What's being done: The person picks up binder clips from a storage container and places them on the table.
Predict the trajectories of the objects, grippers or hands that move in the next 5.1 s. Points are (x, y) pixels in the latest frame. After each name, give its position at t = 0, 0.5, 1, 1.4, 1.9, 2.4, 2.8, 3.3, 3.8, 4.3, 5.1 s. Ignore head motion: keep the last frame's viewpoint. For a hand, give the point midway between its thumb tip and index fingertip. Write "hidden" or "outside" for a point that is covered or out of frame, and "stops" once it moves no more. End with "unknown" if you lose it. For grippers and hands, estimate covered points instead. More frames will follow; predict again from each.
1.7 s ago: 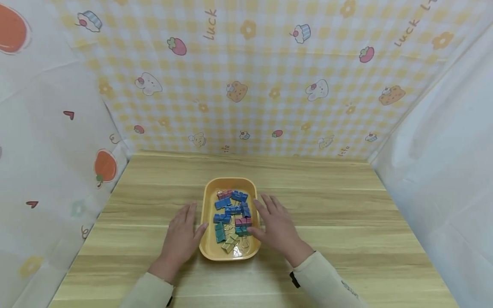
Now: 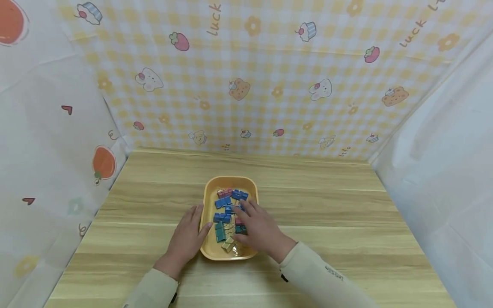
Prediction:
teal binder clip: (220, 232) (220, 232) (220, 232) (220, 232) (220, 232) (219, 235) (214, 231) (212, 232) (211, 232) (209, 234) hidden
right hand: (230, 224) (224, 228) (220, 234) (218, 237) (214, 238) (214, 239) (212, 238) (208, 240) (209, 236) (208, 241) (213, 240)

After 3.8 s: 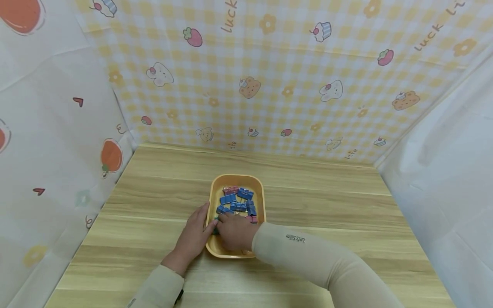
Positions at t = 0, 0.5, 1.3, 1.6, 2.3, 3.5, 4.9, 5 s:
teal binder clip: (216, 229) (215, 231) hidden hidden (221, 237) (235, 214) (267, 191) (267, 191)
right hand: (215, 233) (214, 238) (218, 237) (218, 238) (218, 237) (232, 215) (263, 193) (265, 193)

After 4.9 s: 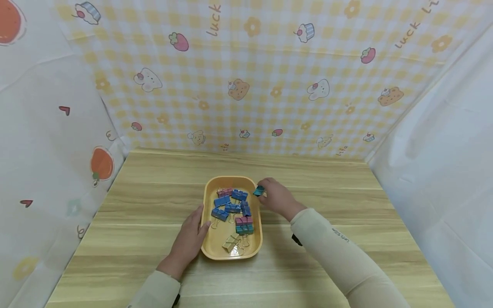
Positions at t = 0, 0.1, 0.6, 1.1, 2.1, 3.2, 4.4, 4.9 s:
teal binder clip: (259, 191) (260, 191) (264, 192) (267, 195) (264, 204) stops
right hand: (255, 193) (257, 193) (262, 194) (265, 197) (263, 207) (262, 209) (264, 190) (257, 187)

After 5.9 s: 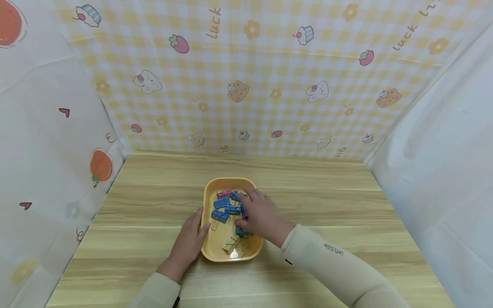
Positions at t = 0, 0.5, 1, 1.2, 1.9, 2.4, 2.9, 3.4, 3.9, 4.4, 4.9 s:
yellow binder clip: (230, 246) (230, 246) (230, 246) (230, 246) hidden hidden hidden hidden hidden hidden (218, 238)
right hand: (233, 209) (226, 222) (220, 235) (220, 238) (222, 246) (223, 246) (222, 248) (220, 248) (217, 247) (215, 246) (213, 241)

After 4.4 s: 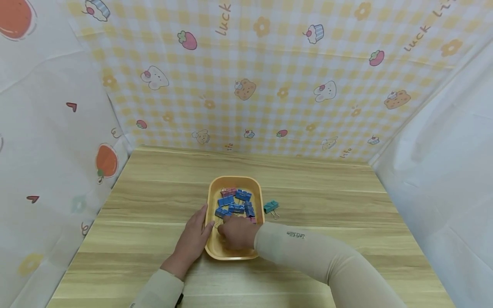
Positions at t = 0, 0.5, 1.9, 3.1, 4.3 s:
yellow binder clip: hidden (222, 236) (230, 214) (242, 200) (266, 193)
right hand: (219, 244) (217, 239) (224, 218) (238, 203) (261, 195)

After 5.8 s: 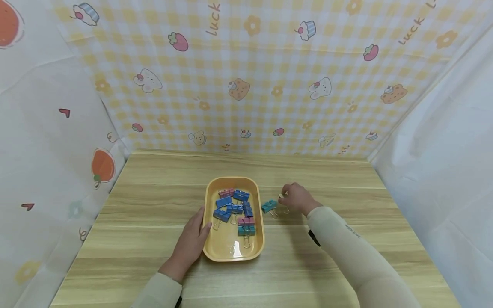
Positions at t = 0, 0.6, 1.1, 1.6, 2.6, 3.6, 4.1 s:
right hand: (279, 200) (281, 202) (281, 203) (282, 204) (282, 205) (279, 189) (270, 187)

